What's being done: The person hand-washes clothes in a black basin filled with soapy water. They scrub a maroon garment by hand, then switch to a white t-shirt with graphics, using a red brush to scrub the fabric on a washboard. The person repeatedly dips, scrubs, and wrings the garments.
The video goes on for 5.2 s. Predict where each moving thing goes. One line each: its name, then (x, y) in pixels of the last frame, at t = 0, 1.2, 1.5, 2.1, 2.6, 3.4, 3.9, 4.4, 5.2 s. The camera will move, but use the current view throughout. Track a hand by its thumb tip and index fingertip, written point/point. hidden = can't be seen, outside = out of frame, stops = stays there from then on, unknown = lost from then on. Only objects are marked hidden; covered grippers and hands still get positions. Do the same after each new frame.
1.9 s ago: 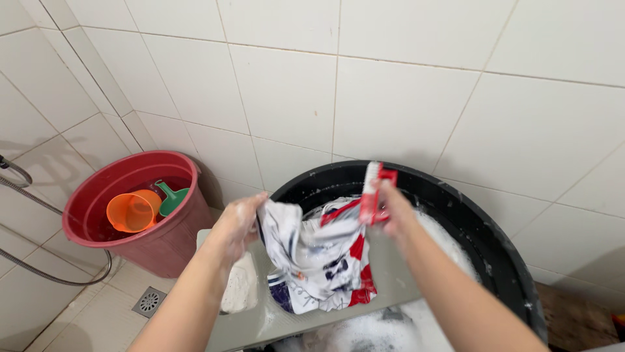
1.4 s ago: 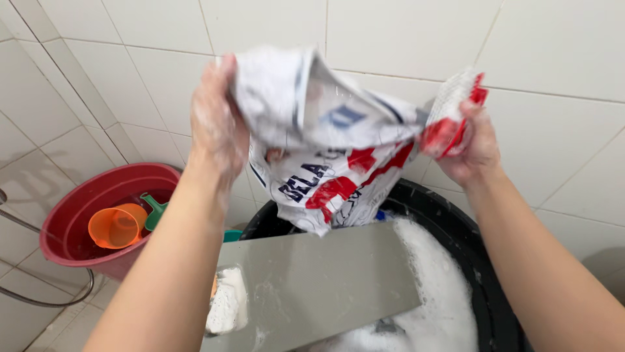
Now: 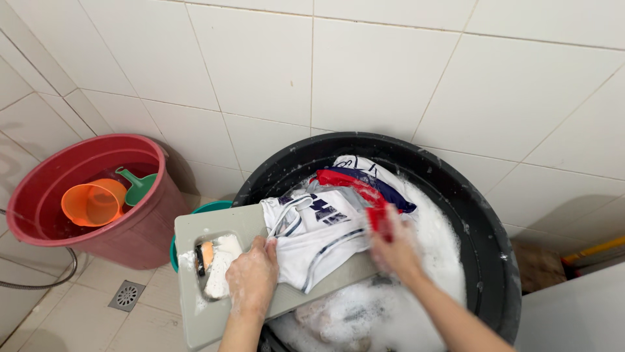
white printed basketball jersey: (327, 217) (333, 213) (334, 214) (320, 211) (330, 112) (333, 219) (339, 219) (339, 216) (336, 231)
red scrub brush: (381, 220) (360, 224) (417, 222) (383, 206) (490, 95) (352, 229) (368, 226) (377, 214) (352, 230)
left hand: (273, 241)/(263, 248) (281, 244)/(281, 242) (305, 247)/(287, 258) (257, 187)/(271, 191) (222, 35)/(251, 38) (259, 249)/(254, 255) (266, 250)/(260, 256) (267, 250)/(263, 248) (274, 244)/(258, 247)
right hand: (370, 234)/(386, 208) (354, 240)/(360, 205) (411, 215)/(432, 203) (378, 200)/(383, 207) (511, 85)/(487, 75) (347, 240)/(345, 207) (360, 234)/(371, 201) (362, 225)/(378, 195) (348, 249)/(361, 207)

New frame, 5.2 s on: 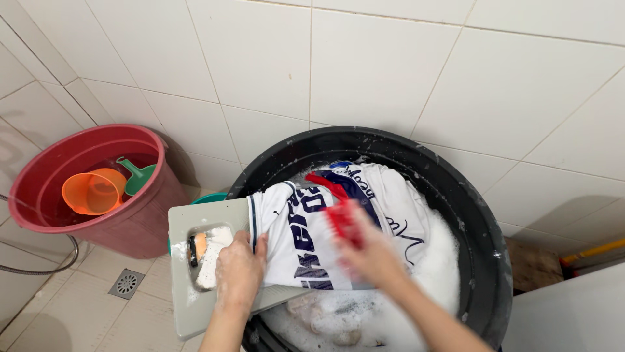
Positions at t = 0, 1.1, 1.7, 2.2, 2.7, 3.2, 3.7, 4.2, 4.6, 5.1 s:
white printed basketball jersey: (327, 225) (338, 214) (335, 222) (338, 226) (369, 201) (346, 210) (327, 220) (318, 225) stops
red scrub brush: (344, 225) (287, 241) (362, 205) (350, 165) (468, 95) (467, 108) (432, 246) (365, 218) (379, 199) (354, 205)
left hand: (264, 236)/(249, 239) (252, 232)/(249, 243) (275, 189)/(285, 188) (333, 195)/(348, 190) (327, 214)/(330, 206) (298, 162)/(292, 171) (331, 256)/(318, 222) (322, 266)/(293, 215) (319, 269)/(283, 220) (319, 275)/(285, 212)
right hand: (338, 243)/(353, 202) (295, 252)/(299, 202) (367, 202)/(361, 194) (371, 151)/(339, 160) (501, 82)/(462, 79) (514, 89)/(457, 86) (422, 240)/(436, 251) (358, 231)/(369, 220) (370, 208)/(386, 183) (352, 223)/(359, 187)

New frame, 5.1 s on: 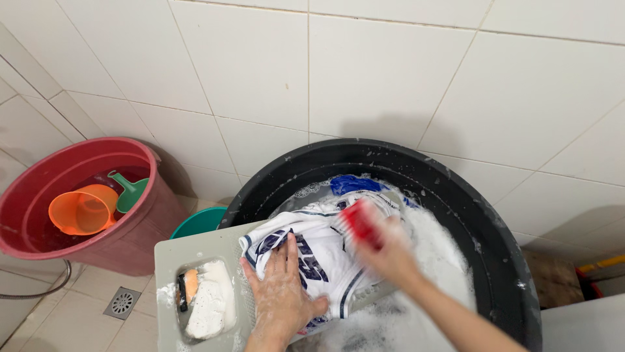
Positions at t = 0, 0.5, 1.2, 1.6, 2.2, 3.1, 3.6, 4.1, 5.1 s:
white printed basketball jersey: (317, 249) (316, 239) (318, 250) (322, 248) (326, 245) (333, 252) (310, 269) (304, 248) (308, 220)
red scrub brush: (360, 225) (341, 250) (386, 218) (382, 220) (408, 216) (425, 228) (379, 256) (384, 227) (404, 229)
left hand: (325, 307)/(284, 236) (327, 304)/(281, 237) (328, 301)/(282, 237) (328, 298)/(283, 235) (328, 297)/(289, 237) (342, 200)/(342, 203) (271, 302)/(265, 296) (245, 196)/(239, 191) (284, 212)/(279, 215)
right hand: (358, 244)/(365, 204) (345, 266)/(348, 222) (376, 231)/(386, 199) (370, 240)/(377, 202) (402, 230)/(417, 195) (425, 223)/(416, 225) (378, 256)/(373, 252) (377, 221)/(371, 226) (395, 230)/(398, 225)

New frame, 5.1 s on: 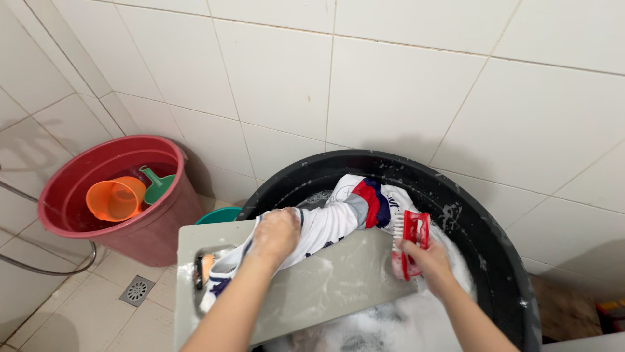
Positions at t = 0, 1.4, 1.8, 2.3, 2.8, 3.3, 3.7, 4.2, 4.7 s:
white printed basketball jersey: (317, 225) (316, 237) (348, 135) (344, 235) (356, 239) (344, 243) (345, 240) (347, 242) (339, 237)
red scrub brush: (410, 243) (402, 185) (458, 123) (431, 218) (475, 257) (433, 310) (297, 272) (308, 273) (317, 267)
left hand: (296, 215)/(291, 218) (291, 166)/(299, 180) (271, 22)/(294, 37) (276, 202)/(270, 208) (263, 226)/(252, 229) (260, 253)/(250, 257) (255, 250)/(251, 264) stops
right hand: (401, 243)/(404, 240) (396, 182)/(397, 189) (448, 118)/(446, 125) (426, 215)/(432, 224) (468, 254)/(475, 257) (426, 294)/(428, 304) (297, 301)/(313, 259) (315, 292)/(323, 247) (319, 280)/(323, 238)

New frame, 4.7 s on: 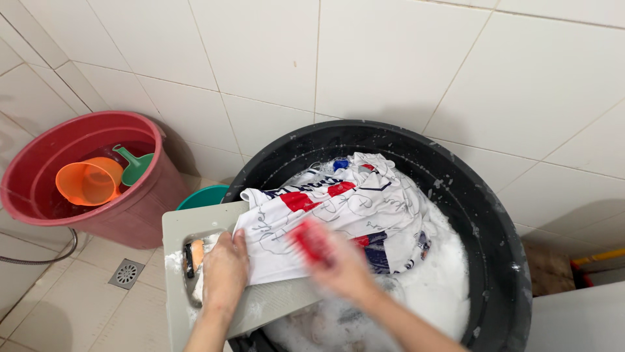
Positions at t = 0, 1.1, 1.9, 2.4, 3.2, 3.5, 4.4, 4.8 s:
white printed basketball jersey: (332, 213) (370, 195) (336, 223) (320, 223) (320, 218) (329, 217) (336, 210) (337, 218)
red scrub brush: (311, 244) (464, 150) (435, 274) (359, 252) (360, 242) (292, 261) (412, 243) (317, 249)
left hand: (241, 232)/(238, 246) (309, 119)/(329, 127) (273, 239)/(268, 235) (255, 235)/(232, 250) (249, 230)/(234, 241) (256, 228)/(241, 234) (290, 213)/(281, 212) (269, 257)/(253, 250)
right hand: (314, 258)/(316, 216) (467, 137)/(456, 143) (443, 254)/(442, 255) (351, 250)/(356, 244) (352, 252)/(357, 233) (292, 288)/(303, 242) (401, 249)/(426, 221) (329, 269)/(334, 229)

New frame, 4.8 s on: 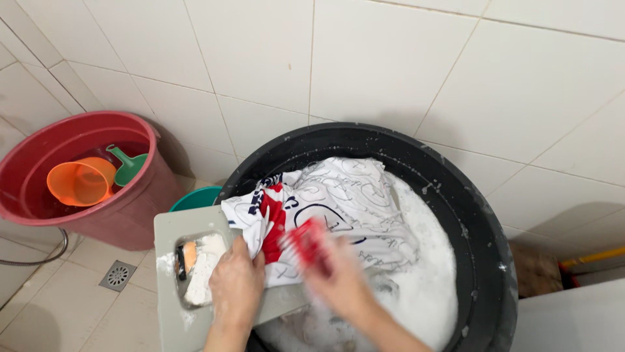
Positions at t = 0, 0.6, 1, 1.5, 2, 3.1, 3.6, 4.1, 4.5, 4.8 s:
white printed basketball jersey: (327, 215) (326, 215) (333, 211) (322, 214) (315, 217) (324, 227) (318, 226) (327, 223) (324, 225) (334, 222)
red scrub brush: (308, 245) (331, 229) (293, 245) (401, 217) (394, 211) (359, 221) (365, 204) (409, 227) (373, 235) (301, 246)
left hand: (260, 253)/(245, 247) (262, 255)/(246, 255) (265, 249)/(249, 249) (265, 222)/(257, 223) (255, 240)/(241, 237) (270, 235)/(257, 258) (264, 231)/(256, 241) (265, 215)/(277, 220) (272, 218)/(275, 218) (254, 219)/(257, 235)
right hand: (319, 265)/(324, 226) (333, 247)/(335, 208) (303, 262)/(312, 218) (387, 228)/(415, 199) (373, 218)/(385, 200) (351, 239)/(369, 205) (356, 217)/(367, 187) (400, 240)/(424, 210) (364, 255)/(383, 212) (301, 274)/(315, 229)

